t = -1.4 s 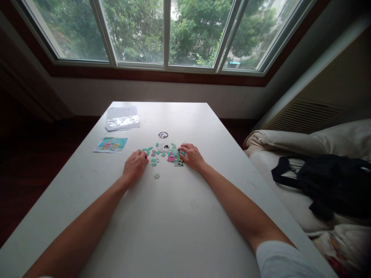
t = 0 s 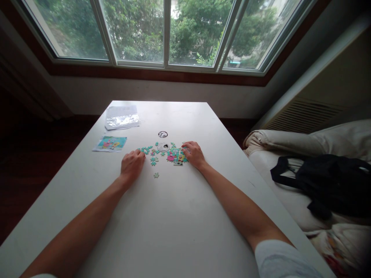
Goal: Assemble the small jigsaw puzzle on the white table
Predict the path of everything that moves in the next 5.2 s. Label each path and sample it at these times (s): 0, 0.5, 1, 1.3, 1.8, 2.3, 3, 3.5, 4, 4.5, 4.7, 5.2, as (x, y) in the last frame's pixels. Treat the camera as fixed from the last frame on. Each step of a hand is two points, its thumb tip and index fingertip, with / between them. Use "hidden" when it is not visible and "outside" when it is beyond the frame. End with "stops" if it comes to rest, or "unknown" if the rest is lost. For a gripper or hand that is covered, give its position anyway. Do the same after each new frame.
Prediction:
small pink and teal puzzle piece: hidden (143, 159) (143, 161) (143, 162) (146, 158) (154, 158) (167, 161) (168, 161) (168, 161) hidden hidden hidden
left hand: (145, 157)/(144, 159) (141, 153)/(141, 156) (142, 156)/(141, 158) (144, 164)/(143, 164) (144, 159)/(145, 161) (153, 161)/(156, 158) (167, 161)/(169, 162) stops

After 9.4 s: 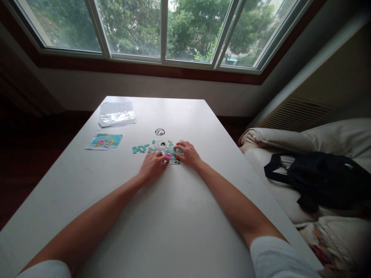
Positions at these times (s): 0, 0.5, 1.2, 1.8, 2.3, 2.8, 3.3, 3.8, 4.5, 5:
left hand: (166, 164)/(169, 162) (164, 163)/(166, 159) (166, 162)/(167, 161) (165, 162)/(166, 161) (166, 162)/(167, 160) (166, 162)/(166, 161) (167, 164)/(168, 159) (166, 164)/(169, 161) (150, 151)/(153, 150) (152, 151)/(154, 150)
right hand: (175, 154)/(173, 149) (175, 154)/(173, 149) (175, 154)/(173, 149) (175, 154)/(173, 149) (187, 143)/(183, 143) (194, 140)/(190, 140) (191, 141)/(187, 141) (182, 146)/(179, 147) (180, 148)/(177, 148) (180, 149)/(177, 149)

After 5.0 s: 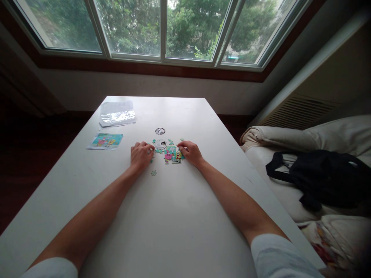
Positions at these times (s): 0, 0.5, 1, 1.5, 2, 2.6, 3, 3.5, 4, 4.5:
small teal puzzle piece: hidden hidden hidden (152, 152) (153, 150) (169, 158) (170, 159) hidden hidden hidden
left hand: (153, 151)/(155, 149) (153, 151)/(153, 151) (151, 151)/(151, 150) (151, 152)/(153, 150) (152, 152)/(153, 150) (167, 161)/(167, 159) (168, 162)/(169, 159) stops

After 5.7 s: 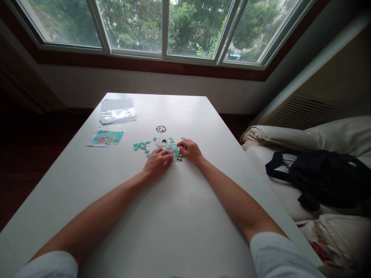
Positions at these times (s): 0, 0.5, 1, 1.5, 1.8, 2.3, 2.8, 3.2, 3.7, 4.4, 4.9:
small pale green puzzle piece: (154, 170) (154, 170) (154, 170) (156, 169) (159, 167) (162, 159) (164, 158) (165, 157) hidden hidden hidden
left hand: (171, 161)/(174, 161) (163, 160)/(176, 156) (155, 156)/(161, 160) (155, 169)/(153, 169) (158, 168)/(158, 166) (160, 161)/(162, 161) (162, 163)/(164, 160) (164, 159)/(166, 157) (166, 157)/(166, 158) (169, 163)/(172, 164) (169, 164)/(170, 165)
right hand: (180, 147)/(177, 147) (180, 147)/(177, 147) (181, 147)/(177, 148) (180, 147)/(177, 147) (180, 147)/(177, 147) (180, 147)/(177, 147) (180, 147)/(177, 147) (180, 147)/(177, 148) (180, 147)/(177, 147) (179, 147)/(177, 148) (188, 140)/(186, 140)

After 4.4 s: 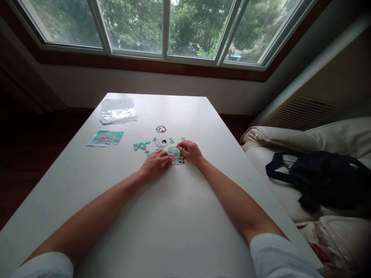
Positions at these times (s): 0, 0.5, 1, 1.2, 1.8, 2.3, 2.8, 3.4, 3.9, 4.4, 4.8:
right hand: (179, 147)/(177, 149) (188, 141)/(186, 141) (192, 141)/(188, 142) (192, 141)/(189, 141) (183, 150)/(181, 150) stops

